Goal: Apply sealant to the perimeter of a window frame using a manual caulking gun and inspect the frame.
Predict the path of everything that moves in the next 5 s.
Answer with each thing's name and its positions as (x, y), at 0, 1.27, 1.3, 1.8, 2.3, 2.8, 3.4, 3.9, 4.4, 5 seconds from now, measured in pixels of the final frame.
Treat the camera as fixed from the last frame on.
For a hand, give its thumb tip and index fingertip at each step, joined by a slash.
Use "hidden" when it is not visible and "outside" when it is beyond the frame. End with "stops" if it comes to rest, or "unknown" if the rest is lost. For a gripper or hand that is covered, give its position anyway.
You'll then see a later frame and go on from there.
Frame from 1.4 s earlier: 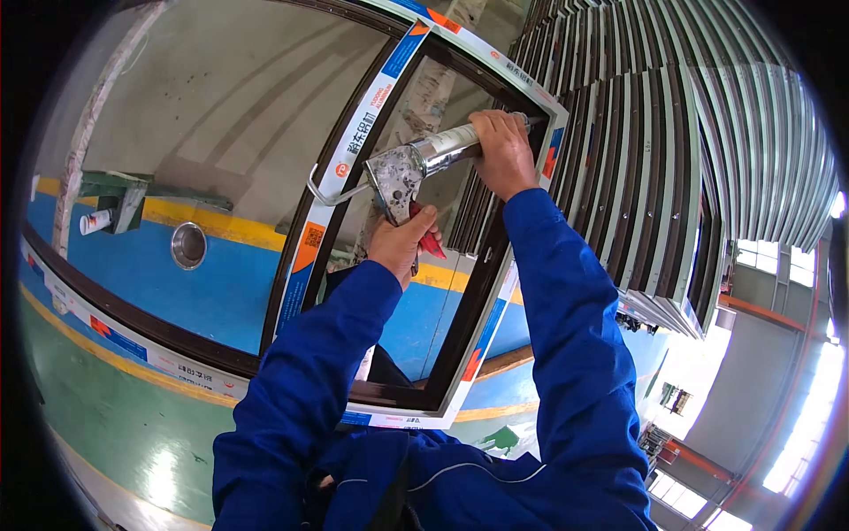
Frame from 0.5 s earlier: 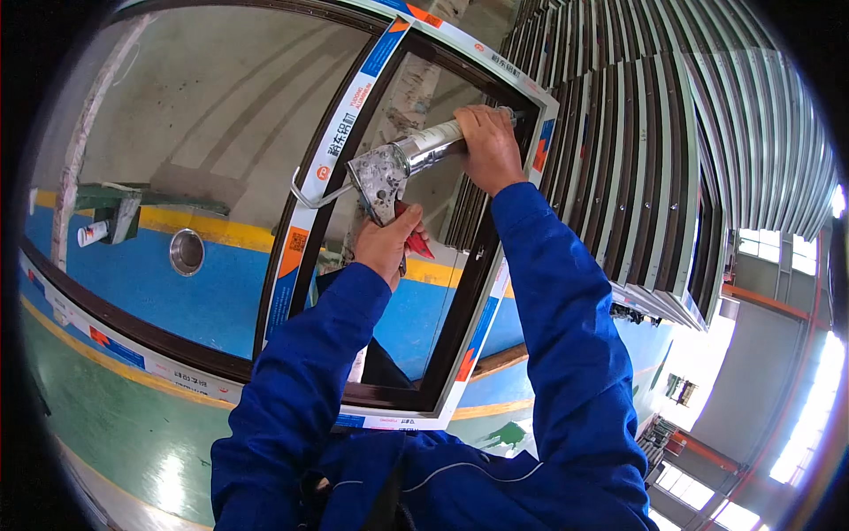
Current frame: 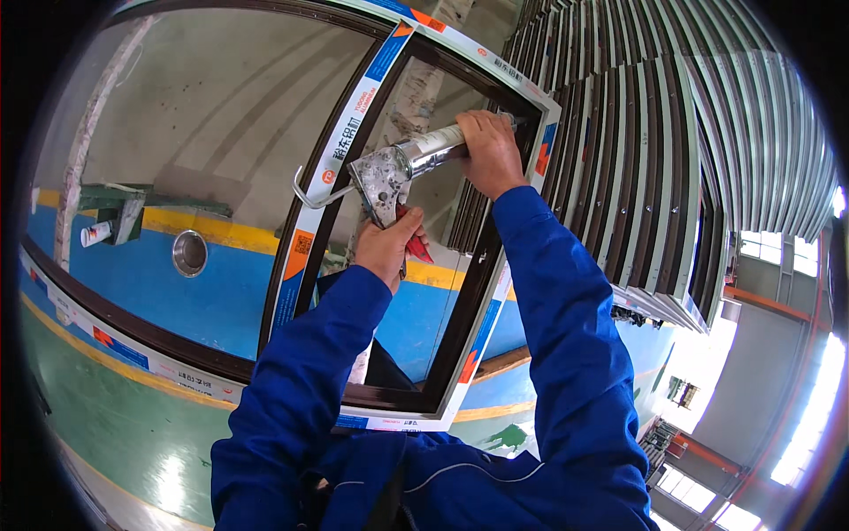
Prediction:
metal caulking gun with red trigger: (407, 161) (307, 479) (305, 491) outside (277, 461) (333, 380) (337, 369) hidden hidden hidden
left hand: (418, 211)/(417, 217) outside/(282, 501) outside/(282, 508) outside (290, 487)/(284, 476) (336, 407)/(326, 395) (336, 394)/(327, 383) (243, 403)/(235, 391) (194, 413)/(187, 407) (203, 414)/(198, 407)
right hand: (469, 150)/(461, 118) (431, 389)/(458, 382) (434, 409)/(462, 407) (469, 497)/(487, 493) (453, 491)/(462, 482) (475, 477)/(482, 467) (439, 468)/(444, 457) (265, 469)/(260, 456) (182, 395)/(181, 380) (202, 318)/(203, 319)

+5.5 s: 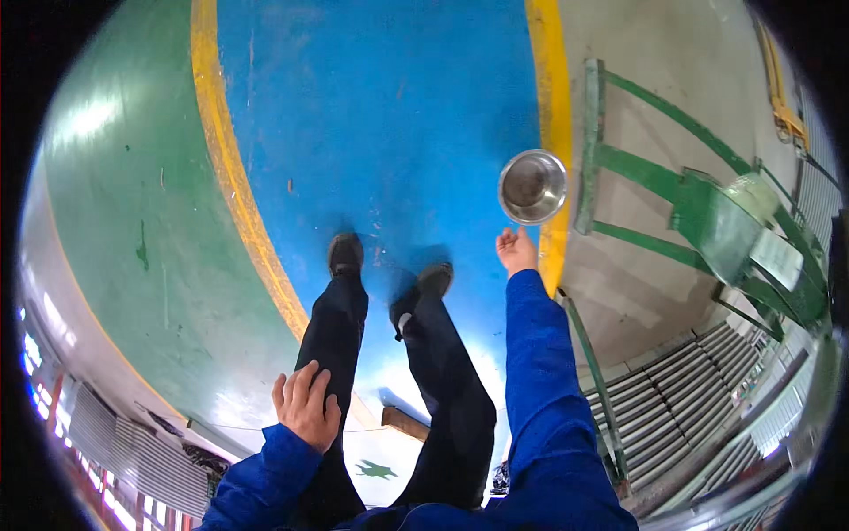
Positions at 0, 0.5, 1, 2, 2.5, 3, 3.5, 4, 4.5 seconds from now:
stainless steel bowl: (532, 187) (520, 182) (511, 215) hidden hidden hidden hidden hidden hidden
left hand: (329, 401)/(324, 377) (327, 393)/(322, 368) (386, 394)/(350, 343) outside outside unknown
right hand: (521, 226)/(513, 227) (513, 214)/(514, 219) (511, 273)/(505, 280) outside outside unknown

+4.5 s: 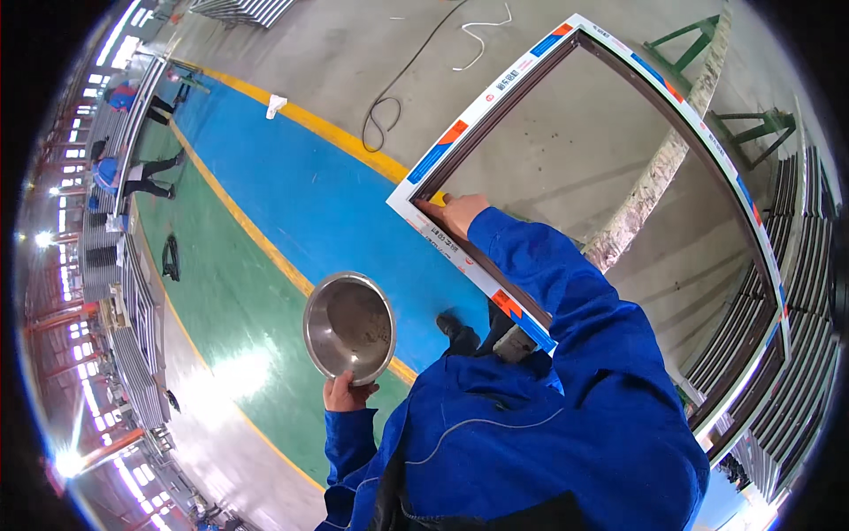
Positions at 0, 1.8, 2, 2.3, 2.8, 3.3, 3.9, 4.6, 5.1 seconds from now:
stainless steel bowl: (349, 329) (347, 316) (362, 320) (369, 305) (367, 292) (369, 278) (388, 273) (410, 228) (458, 176)
left hand: (346, 372)/(351, 360) (341, 366)/(348, 353) (378, 343)/(381, 328) (365, 347)/(373, 339) (363, 333)/(370, 324) (364, 315)/(369, 302) (370, 308)/(378, 294) (382, 279)/(393, 263) (426, 225)/(432, 215)
right hand: (441, 214)/(417, 201) (412, 220)/(400, 210) (466, 211)/(455, 198) (451, 214)/(425, 205) (466, 199)/(442, 186) (424, 274)/(382, 258) (445, 275)/(431, 262) (578, 121)/(560, 79) (548, 187)/(502, 155)

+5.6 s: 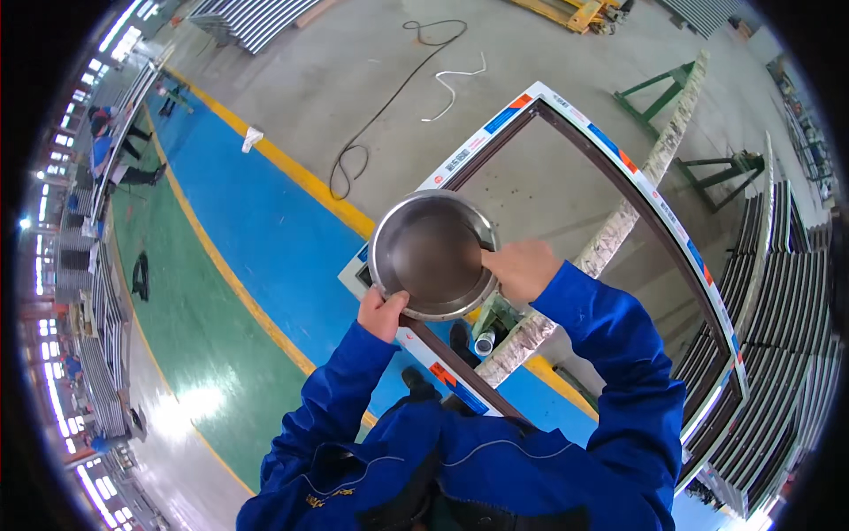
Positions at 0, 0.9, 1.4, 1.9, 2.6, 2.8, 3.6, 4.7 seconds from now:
stainless steel bowl: (434, 255) (372, 270) (378, 260) (381, 257) (386, 256) (384, 249) (365, 307) (400, 392)
left hand: (400, 294)/(404, 281) (350, 310)/(353, 296) (356, 299)/(358, 285) (358, 294)/(358, 280) (362, 294)/(364, 281) (358, 289)/(360, 275) (358, 342)/(368, 340) (393, 412)/(399, 398)
right hand: (499, 274)/(468, 246) (528, 140)/(538, 111) (528, 142)/(532, 114) (524, 145)/(535, 109) (526, 139)/(538, 110) (522, 137)/(528, 107) (468, 293)/(450, 282) (480, 376)/(446, 355)

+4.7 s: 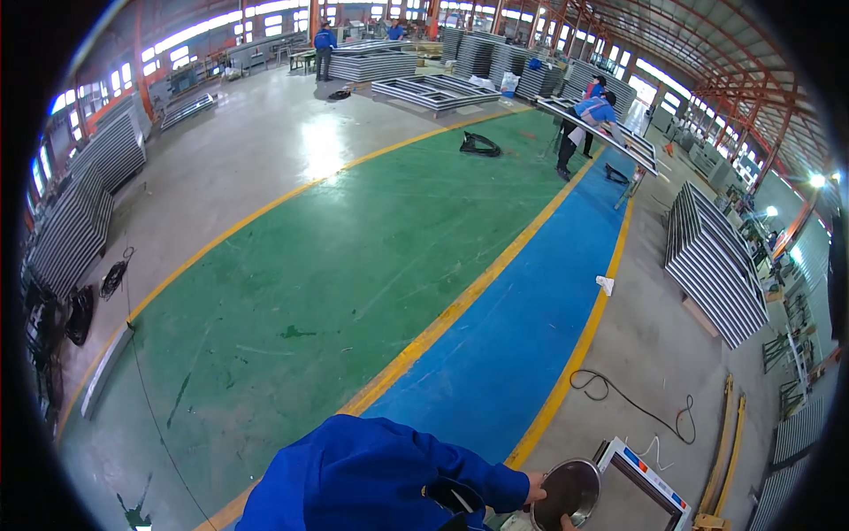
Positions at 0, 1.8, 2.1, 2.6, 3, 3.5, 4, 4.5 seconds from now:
stainless steel bowl: (566, 496) outside outside outside outside stops
left hand: (543, 492)/(548, 494) outside outside outside outside outside outside outside

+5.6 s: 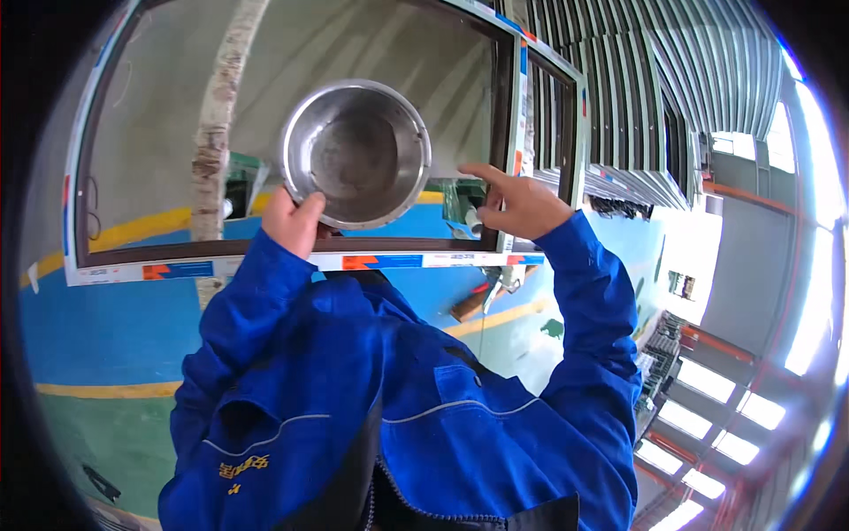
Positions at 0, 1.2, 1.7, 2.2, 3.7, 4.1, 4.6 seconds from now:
stainless steel bowl: (356, 154) (349, 164) (345, 165) (348, 166) (354, 166) (330, 153) (346, 144)
left hand: (321, 192)/(320, 188) (317, 197)/(318, 192) (314, 200)/(314, 193) (316, 200)/(317, 195) (314, 201)/(318, 188) (291, 186)/(296, 176) (300, 162)/(304, 165)
right hand: (486, 217)/(467, 171) (510, 267)/(497, 250) (508, 276)/(501, 258) (505, 270)/(495, 252) (421, 212)/(385, 180) (421, 191)/(466, 178) (446, 208)/(470, 236)

